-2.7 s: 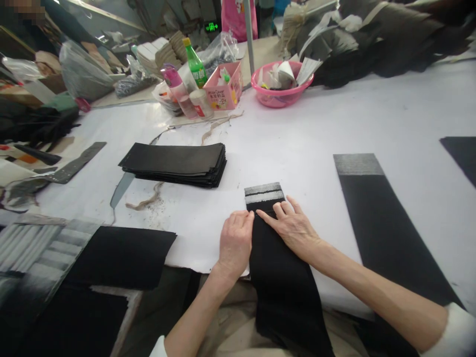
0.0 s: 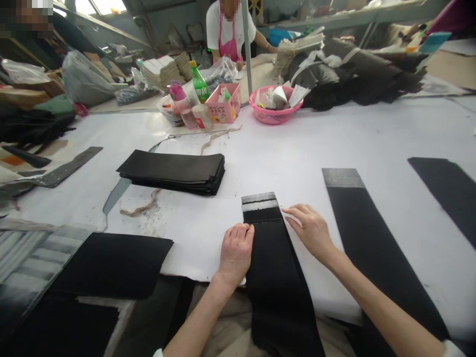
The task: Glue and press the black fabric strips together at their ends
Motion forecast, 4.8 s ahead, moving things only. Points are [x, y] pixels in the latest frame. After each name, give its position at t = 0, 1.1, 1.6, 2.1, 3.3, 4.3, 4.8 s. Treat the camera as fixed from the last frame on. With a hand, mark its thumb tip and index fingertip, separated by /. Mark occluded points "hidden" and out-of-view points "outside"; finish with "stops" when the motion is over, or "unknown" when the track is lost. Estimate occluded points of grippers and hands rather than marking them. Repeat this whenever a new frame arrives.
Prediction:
black fabric strip with folded end: [277, 283] [275, 276] [277, 263] [298, 200] [284, 151] stops
black fabric strip with wide glued band: [261, 210] [261, 210] [261, 210] [261, 210] [261, 210] [273, 253] [278, 253]
left hand: [250, 236]/[254, 228] [255, 230]/[252, 232] [266, 249]/[269, 233] [261, 240]/[261, 228] [250, 179]/[248, 170] [255, 244]/[261, 243] [262, 247]/[265, 242]
right hand: [287, 217]/[282, 213] [271, 225]/[267, 226] [287, 211]/[289, 223] [378, 118]/[363, 128] [303, 176]/[301, 175] [275, 217]/[274, 196] [322, 209]/[318, 201]

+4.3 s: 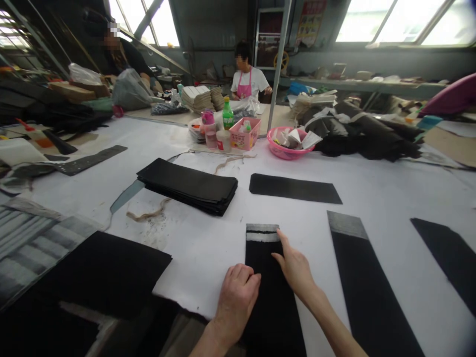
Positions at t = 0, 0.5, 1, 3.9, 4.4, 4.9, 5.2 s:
black fabric strip with thin glued edge: [368, 293] [368, 293] [372, 315] [378, 288] [346, 332] [285, 332] [287, 336]
right hand: [277, 253]/[278, 230] [325, 256]/[321, 246] [351, 249]/[355, 247] [396, 259]/[380, 247] [344, 283]/[325, 270] [286, 274]/[282, 271] [285, 279]/[284, 282]

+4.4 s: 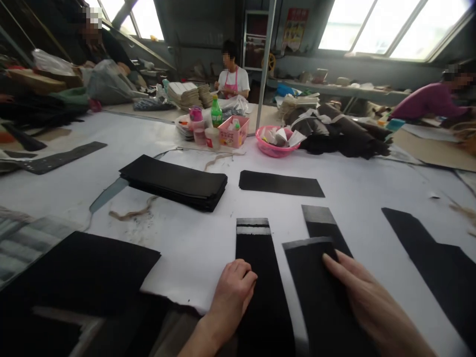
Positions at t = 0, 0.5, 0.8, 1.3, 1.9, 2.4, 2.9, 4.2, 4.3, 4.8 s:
black fabric strip with thin glued edge: [327, 302] [274, 312] [275, 316] [271, 316] [274, 330] [274, 328] [276, 322] [275, 314] [275, 313] [271, 311]
black fabric strip with wide glued band: [266, 293] [266, 293] [266, 293] [266, 293] [245, 332] [244, 333] [246, 326] [242, 318] [242, 318] [239, 310]
left hand: [252, 279]/[259, 280] [249, 268]/[247, 276] [248, 274]/[246, 285] [236, 271]/[238, 270] [231, 335]/[233, 328] [246, 342]/[244, 341] outside [246, 347]/outside [245, 349]/outside [236, 315]/[232, 334]
right hand: [325, 259]/[309, 251] [275, 260]/[272, 259] [275, 265]/[274, 269] [275, 266]/[276, 273] [274, 266]/[274, 270] [274, 266]/[275, 270] [274, 266]/[273, 269] [270, 252]/[271, 252] stops

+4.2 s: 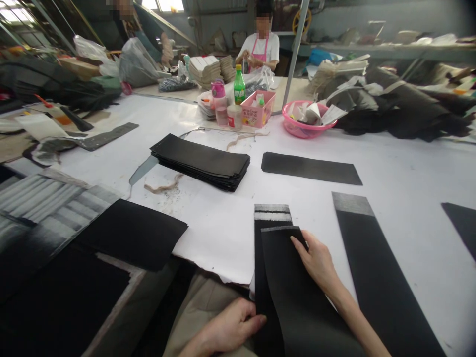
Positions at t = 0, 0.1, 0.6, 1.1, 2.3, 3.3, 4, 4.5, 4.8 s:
black fabric strip with thin glued edge: [297, 296] [298, 295] [294, 293] [292, 292] [293, 290] [283, 283] [283, 279] [282, 277] [281, 275]
black fabric strip with wide glued band: [262, 293] [262, 292] [273, 215] stops
left hand: [265, 318]/[248, 330] [264, 319]/[248, 331] [258, 289]/[253, 304] [266, 242]/[264, 230] [262, 231]/[260, 240] [259, 223]/[256, 234] stops
right hand: [294, 237]/[294, 237] [294, 236]/[293, 236] [294, 238]/[292, 234] [297, 237]/[294, 237] [295, 230]/[296, 238] [292, 226]/[296, 235] stops

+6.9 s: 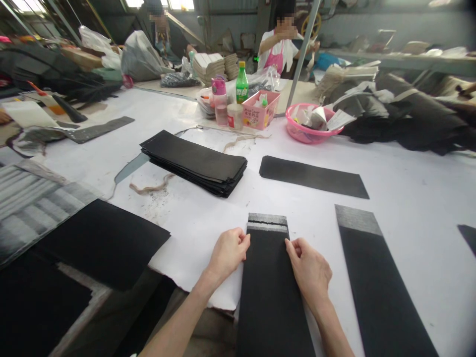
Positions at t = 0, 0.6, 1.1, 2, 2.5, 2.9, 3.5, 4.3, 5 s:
black fabric strip with thin glued edge: [271, 297] [270, 280] [269, 276] [268, 271] [270, 270] [271, 269] [268, 310] [275, 306] [274, 310]
left hand: [249, 234]/[245, 248] [248, 234]/[246, 247] [248, 235]/[246, 248] [248, 238]/[254, 232] [260, 241]/[269, 229] [260, 242]/[267, 230] [251, 241]/[257, 229] [254, 230]/[253, 232] [252, 227]/[256, 225]
right hand: [289, 242]/[293, 254] [288, 242]/[293, 255] [288, 241]/[293, 254] [294, 248]/[277, 233] [297, 250]/[284, 234] [302, 249]/[295, 233] [285, 254]/[286, 236] [269, 227]/[271, 226] [269, 226]/[269, 227]

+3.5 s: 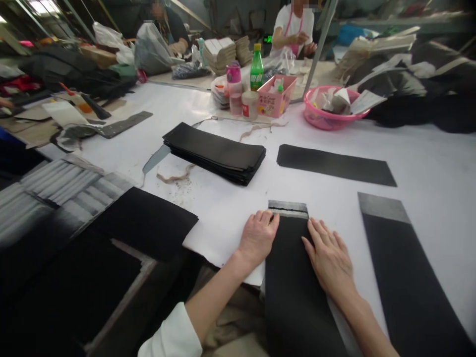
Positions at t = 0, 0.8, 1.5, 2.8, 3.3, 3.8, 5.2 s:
left hand: [273, 227]/[279, 216] [276, 217]/[275, 219] [274, 214]/[277, 212] [283, 219]/[283, 218] [285, 220]/[288, 215] [286, 222]/[291, 215] [278, 220]/[281, 214]
right hand: [309, 240]/[309, 223] [291, 214]/[292, 214] [290, 214]/[290, 215] [294, 218]/[288, 217] [296, 218]/[289, 218] [299, 219]/[293, 218] [304, 220]/[297, 218]

